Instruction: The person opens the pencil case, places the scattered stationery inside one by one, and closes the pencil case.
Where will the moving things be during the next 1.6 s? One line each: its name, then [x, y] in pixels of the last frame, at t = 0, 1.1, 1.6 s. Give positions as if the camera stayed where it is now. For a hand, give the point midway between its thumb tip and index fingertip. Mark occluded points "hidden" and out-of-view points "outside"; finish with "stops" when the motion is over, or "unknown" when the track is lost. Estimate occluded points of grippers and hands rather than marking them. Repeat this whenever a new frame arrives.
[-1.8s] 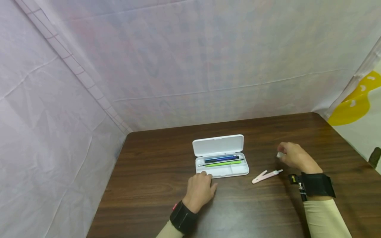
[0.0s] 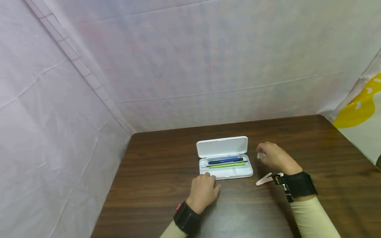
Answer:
small white eraser: [261, 155] [244, 165] [243, 168]
right hand: [258, 155] [241, 163] [240, 167]

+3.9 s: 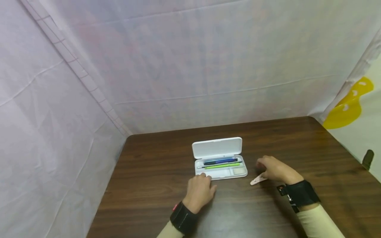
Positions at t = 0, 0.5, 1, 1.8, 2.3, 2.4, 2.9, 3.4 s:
pale pink drawing compass: [263, 178] [263, 177] [262, 177] [261, 177] [261, 175] [261, 174] [259, 171] [256, 170]

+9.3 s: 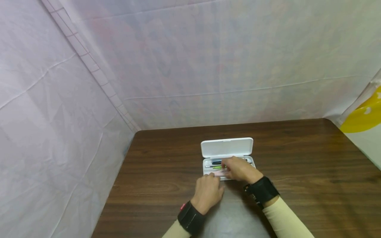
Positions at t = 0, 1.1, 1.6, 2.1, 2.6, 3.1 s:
right hand: [223, 172] [236, 167] [233, 172] [232, 158] [234, 145] unknown

